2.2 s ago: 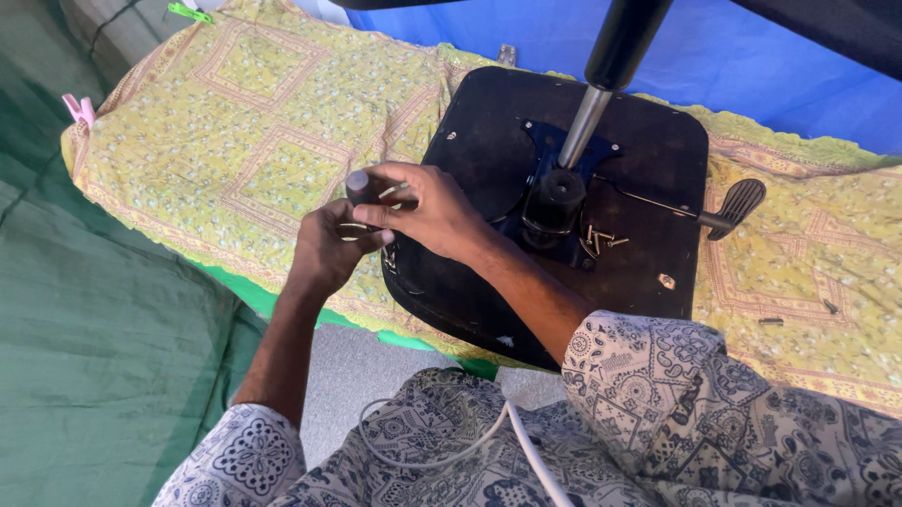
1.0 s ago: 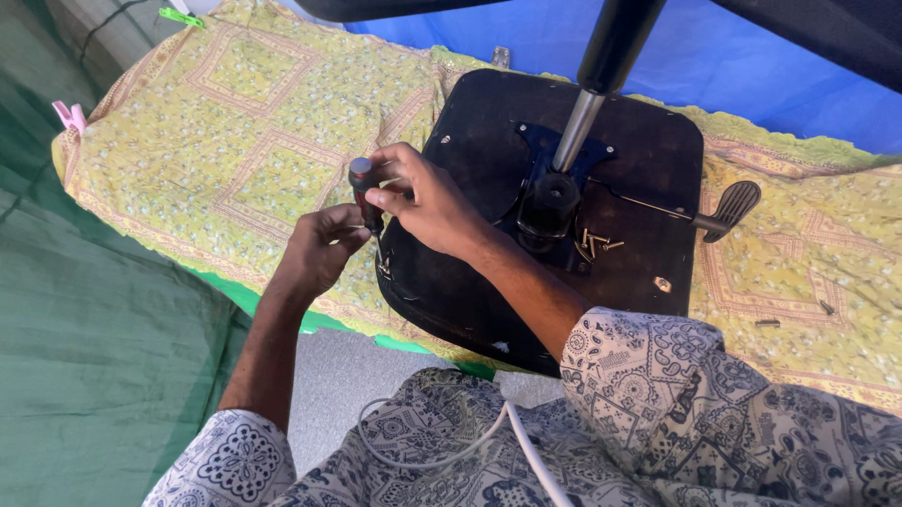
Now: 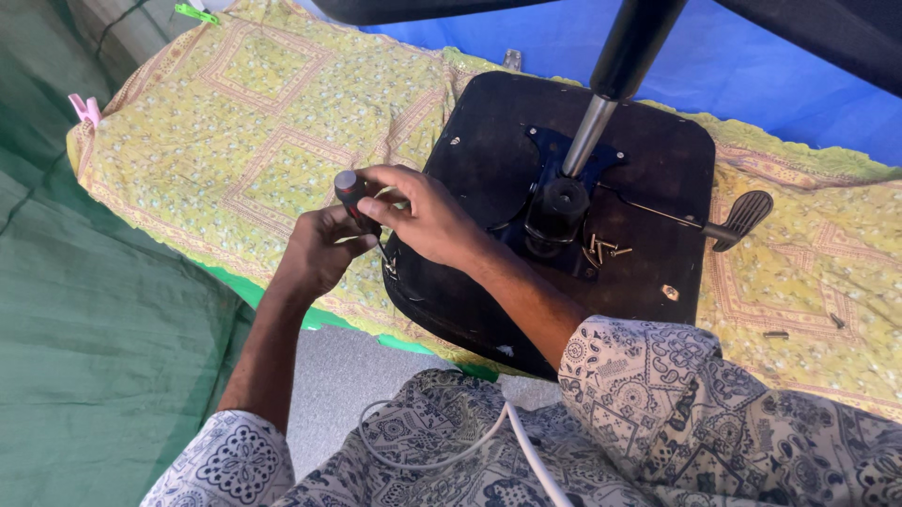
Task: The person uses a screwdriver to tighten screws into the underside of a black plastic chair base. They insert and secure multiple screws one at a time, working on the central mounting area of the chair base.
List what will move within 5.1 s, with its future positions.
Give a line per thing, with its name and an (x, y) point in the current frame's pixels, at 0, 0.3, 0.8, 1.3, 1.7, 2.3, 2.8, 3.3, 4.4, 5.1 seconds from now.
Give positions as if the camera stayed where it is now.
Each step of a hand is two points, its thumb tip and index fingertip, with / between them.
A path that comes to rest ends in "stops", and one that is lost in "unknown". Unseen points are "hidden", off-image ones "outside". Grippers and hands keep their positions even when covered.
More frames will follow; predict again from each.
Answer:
screwdriver with black and red handle: (361, 210) (366, 206) (363, 206) (369, 205) (363, 202) (361, 203) (353, 206) (377, 204) (364, 196) (372, 193)
left hand: (373, 242)/(372, 232) (392, 238)/(373, 220) (373, 236)/(362, 236) (380, 241)/(366, 229) (382, 240)/(371, 224) (380, 238)/(369, 234) (379, 240)/(374, 220) (392, 245)/(388, 228) (381, 233)/(364, 228) (385, 230)/(374, 219)
right hand: (357, 206)/(352, 175) (356, 215)/(365, 182) (368, 198)/(363, 178) (360, 208)/(358, 179) (354, 217)/(357, 182) (353, 206)/(352, 179) (354, 211)/(354, 177) (354, 216)/(368, 188) (357, 201)/(367, 163) (373, 197)/(373, 160)

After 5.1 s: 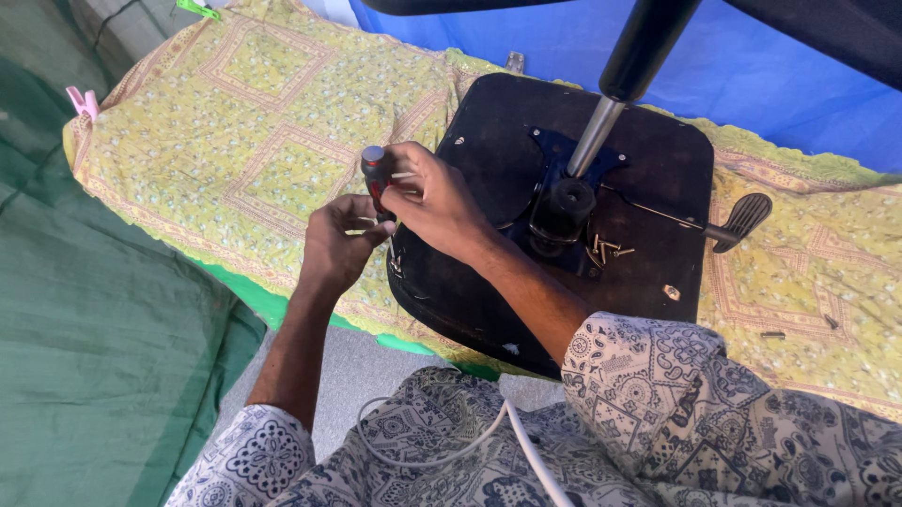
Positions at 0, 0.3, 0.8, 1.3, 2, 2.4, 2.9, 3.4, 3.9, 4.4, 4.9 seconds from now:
left hand: (391, 227)/(380, 216) (402, 227)/(383, 213) (385, 219)/(391, 212) (383, 239)/(379, 218) (389, 234)/(384, 215) (397, 235)/(381, 214) (390, 233)/(383, 228) (390, 239)/(393, 225) (395, 241)/(386, 221) (376, 235)/(396, 220) (396, 237)/(399, 214)
right hand: (381, 193)/(381, 157) (369, 196)/(386, 164) (377, 194)/(387, 162) (378, 197)/(376, 157) (374, 201)/(377, 168) (363, 210)/(365, 181) (373, 196)/(367, 170) (379, 192)/(374, 163) (368, 205)/(368, 173) (386, 194)/(386, 165) (371, 200)/(381, 165)

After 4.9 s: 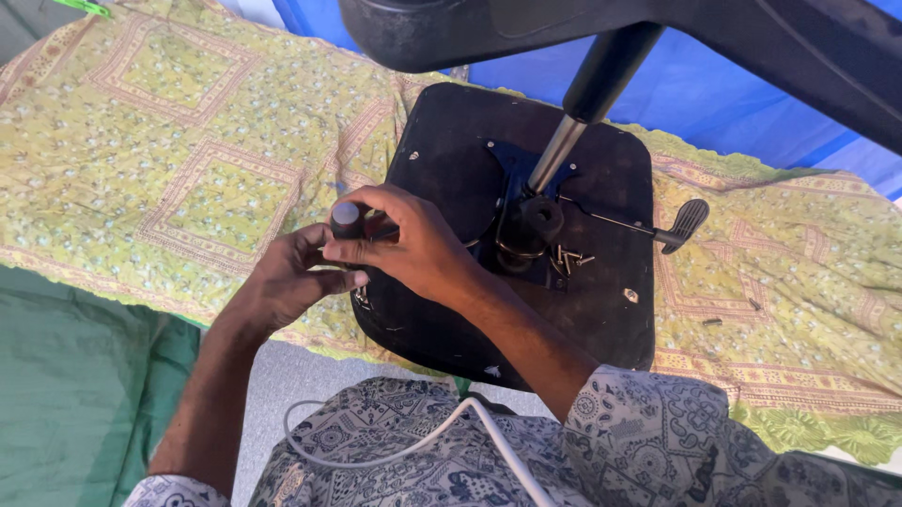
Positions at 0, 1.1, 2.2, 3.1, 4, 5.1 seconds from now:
screwdriver with black and red handle: (350, 238) (363, 227) (351, 231) (392, 226) (515, 327) (612, 265)
left hand: (358, 281)/(358, 253) (362, 302)/(365, 283) (349, 267)/(358, 251) (359, 298)/(357, 283) (447, 285)/(432, 287) (467, 290)/(446, 264)
right hand: (332, 255)/(338, 211) (368, 233)/(348, 185) (357, 238)/(327, 199) (396, 212)/(413, 188) (528, 352)/(536, 325) (583, 289)/(596, 291)

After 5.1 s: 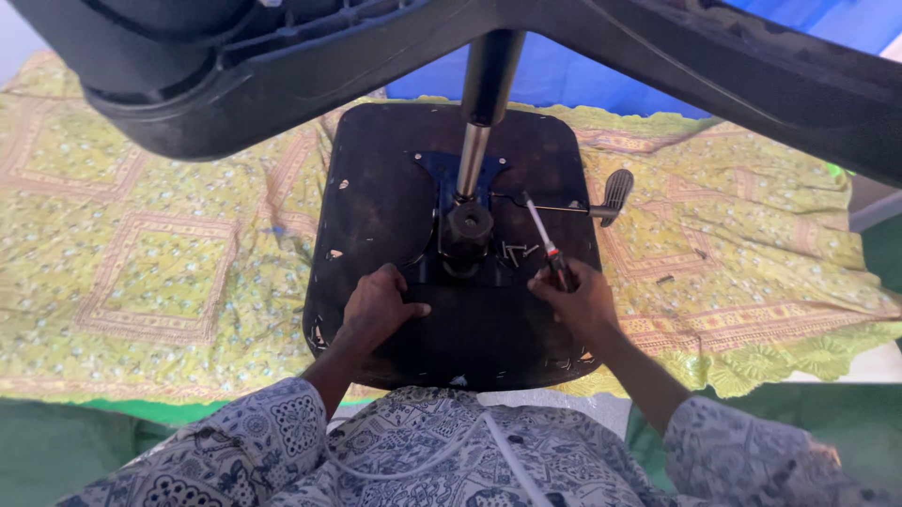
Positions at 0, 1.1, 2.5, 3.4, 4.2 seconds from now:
screwdriver with black and red handle: (552, 256) (526, 288) (536, 291) (535, 304) (421, 235)
left hand: (425, 312)/(399, 290) (416, 295)/(395, 295) (384, 213)/(366, 212) (259, 82)/(229, 49) (244, 69)/(229, 30)
right hand: (531, 285)/(545, 283) (523, 325)/(540, 288) (536, 323)/(543, 313) (542, 333)/(548, 312) (431, 260)/(438, 234)

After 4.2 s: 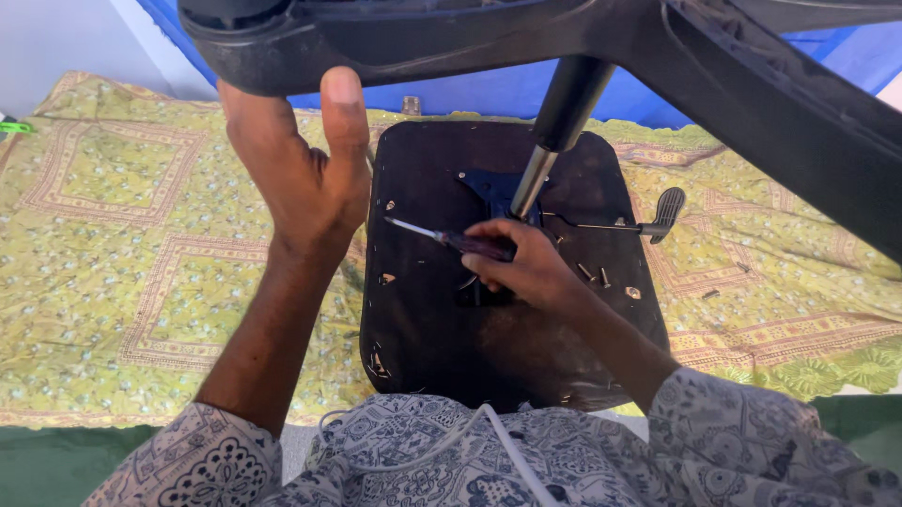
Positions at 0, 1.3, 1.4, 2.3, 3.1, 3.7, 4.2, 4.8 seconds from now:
screwdriver with black and red handle: (459, 242) (430, 175) (428, 175) (412, 186) (395, 184) (405, 173) (385, 174) (398, 172)
left hand: (347, 81)/(331, 47) (394, 117)/(376, 80) (394, 134)/(381, 122) (398, 212)/(410, 195) (407, 213)/(404, 192) (404, 210)/(400, 190) (389, 203)/(391, 183) (400, 205)/(397, 184)
right hand: (470, 266)/(475, 242) (431, 170)/(445, 145) (430, 168)/(439, 137) (402, 195)/(417, 164) (405, 189)/(383, 151) (394, 178)/(403, 144) (378, 177)/(370, 148) (405, 175)/(392, 158)

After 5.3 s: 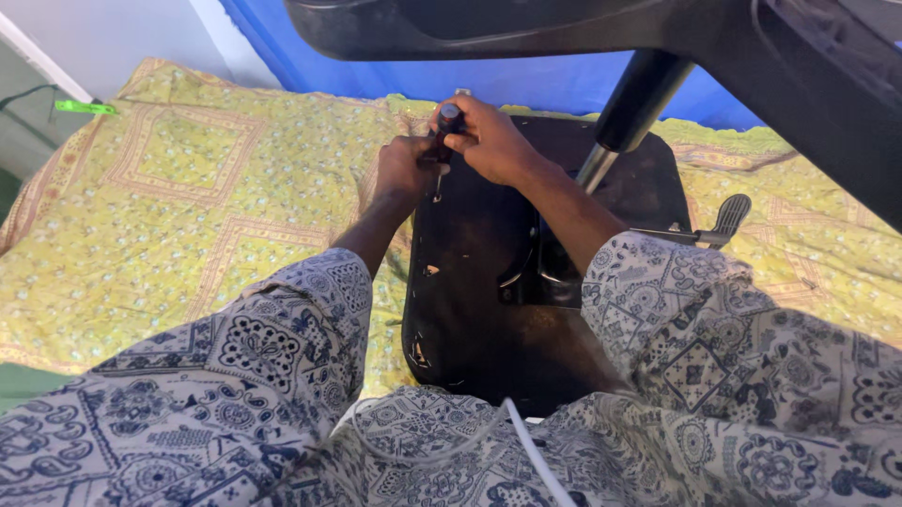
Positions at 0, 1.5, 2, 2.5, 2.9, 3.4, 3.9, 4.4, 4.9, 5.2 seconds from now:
right hand: (451, 143)/(440, 126) (434, 136)/(448, 109) (436, 142)/(442, 123) (437, 145)/(444, 114) (431, 140)/(458, 129) (440, 135)/(455, 108) (431, 138)/(445, 126) (437, 131)/(449, 96) (446, 133)/(447, 106) (430, 139)/(440, 115)

